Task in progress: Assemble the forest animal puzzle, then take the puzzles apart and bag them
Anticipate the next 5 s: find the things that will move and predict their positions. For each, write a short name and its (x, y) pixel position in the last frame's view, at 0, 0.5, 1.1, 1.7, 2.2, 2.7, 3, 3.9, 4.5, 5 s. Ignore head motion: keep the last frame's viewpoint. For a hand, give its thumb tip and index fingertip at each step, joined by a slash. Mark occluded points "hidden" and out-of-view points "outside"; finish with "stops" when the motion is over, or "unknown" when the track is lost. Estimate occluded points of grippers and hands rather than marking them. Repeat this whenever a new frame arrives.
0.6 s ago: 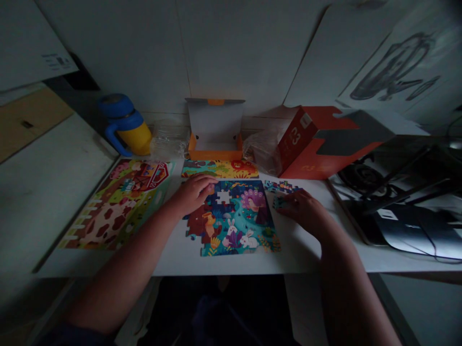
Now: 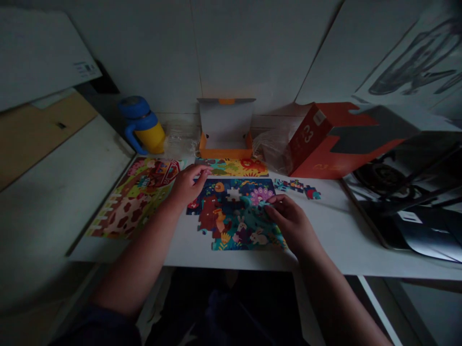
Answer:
teal leaf corner piece: (269, 210) (238, 211) (190, 238) (192, 240) (187, 244) stops
red and teal edge piece: (312, 193) (312, 193) (312, 193) (312, 193) (312, 193) (312, 193) (317, 194) (282, 201) (199, 232) (191, 224)
left hand: (209, 172)/(213, 170) (235, 213)/(238, 207) (188, 239)/(182, 241) (191, 241)/(188, 236) (187, 248)/(184, 237) (188, 252)/(189, 237) (187, 253)/(189, 238) (189, 249)/(188, 237) (195, 234)/(196, 230) (187, 219)/(187, 214)
right hand: (266, 206)/(269, 204) (241, 213)/(244, 210) (264, 223)/(264, 217) (263, 224)/(262, 220) (262, 225)/(261, 221) (306, 203)/(312, 195) (309, 194)/(317, 192) (269, 202)/(271, 195) (206, 240)/(205, 231) (240, 225)/(239, 223)

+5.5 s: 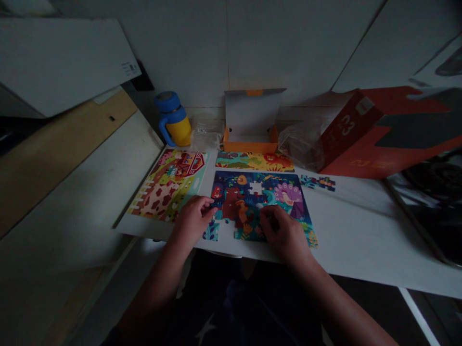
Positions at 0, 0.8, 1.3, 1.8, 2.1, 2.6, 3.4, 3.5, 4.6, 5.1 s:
dark multicolored interior piece: (326, 184) (326, 184) (326, 184) (326, 184) (326, 184) (326, 184) (329, 186) (332, 190) (258, 186) (259, 186)
left hand: (215, 209)/(215, 204) (215, 217)/(217, 210) (209, 239)/(208, 225) (210, 234)/(215, 219) (210, 234)/(218, 221) stops
right hand: (263, 217)/(262, 215) (262, 218)/(260, 215) (261, 219)/(260, 216) (261, 219)/(260, 216) (261, 219)/(260, 217) (264, 219)/(261, 216) (326, 190)/(330, 182) (327, 194)/(332, 191) (259, 187)/(257, 180) (266, 184)/(263, 181)

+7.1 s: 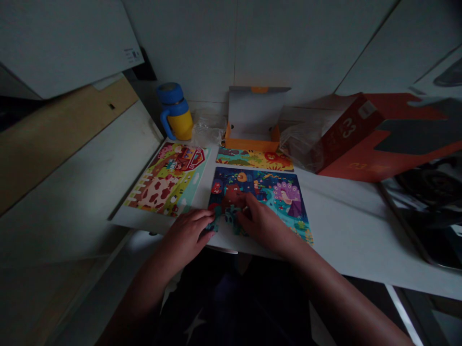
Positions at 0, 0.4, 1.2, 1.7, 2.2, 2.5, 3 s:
teal leaf edge piece: (232, 215) (225, 221) stops
left hand: (212, 231)/(217, 221) (212, 232)/(217, 221) (212, 232)/(218, 220) (246, 234)/(243, 204) (246, 223)/(243, 195) (246, 221)/(244, 193) (243, 216)/(243, 191)
right hand: (240, 215)/(235, 208) (233, 217)/(220, 218) (242, 216)/(240, 216) (274, 229)/(277, 206) (266, 229)/(278, 203) (259, 225)/(271, 199) (271, 228)/(284, 203)

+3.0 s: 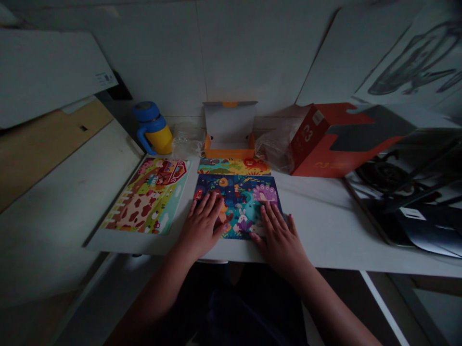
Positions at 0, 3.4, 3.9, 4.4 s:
left hand: (226, 224)/(224, 199) (196, 310)/(204, 300) (190, 309)/(205, 295) (200, 282)/(208, 264)

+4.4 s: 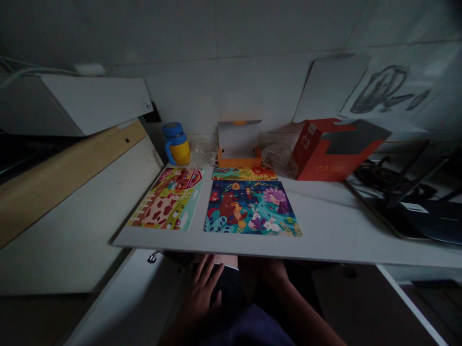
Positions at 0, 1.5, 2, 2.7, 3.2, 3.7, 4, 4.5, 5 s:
left hand: (216, 287)/(224, 265) (215, 180)/(212, 181) (220, 187)/(212, 183) (220, 189)/(214, 183) (219, 190)/(213, 182) (220, 189)/(211, 182) (220, 190)/(212, 183) (219, 188)/(210, 185) (229, 187)/(222, 182)
right hand: (259, 264)/(255, 254) (276, 185)/(279, 181) (274, 190)/(280, 186) (273, 187)/(274, 181) (272, 187)/(275, 182) (273, 187)/(273, 182) (275, 188)/(275, 182) (276, 185)/(278, 186) (269, 186)/(271, 186)

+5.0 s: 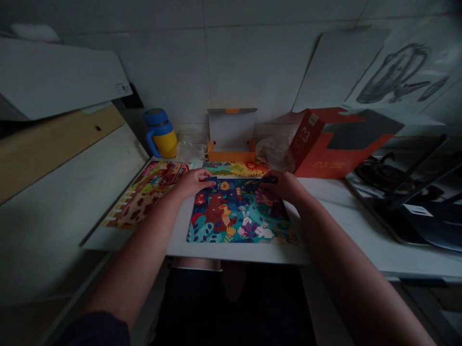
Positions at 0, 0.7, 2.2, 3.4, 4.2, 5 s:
teal leaf corner piece: (195, 234) (195, 234) (187, 257) (165, 235) (182, 246) (178, 247)
dark blue corner piece: (211, 180) (206, 182) hidden (175, 217) (188, 224) (187, 225)
dark navy corner piece: (269, 180) (269, 186) hidden (301, 225) (307, 221) (296, 218)
green and yellow corner piece: (289, 236) (289, 236) (286, 240) (298, 233) (296, 227) (293, 226)
left hand: (217, 184)/(211, 179) (213, 189)/(210, 182) (189, 237)/(201, 233) (180, 219)/(181, 212) (193, 228)/(195, 218) (196, 231)/(195, 219)
right hand: (262, 184)/(265, 183) (260, 192)/(265, 194) (292, 241)/(289, 237) (302, 230)/(300, 221) (295, 225)/(300, 209) (295, 223)/(295, 216)

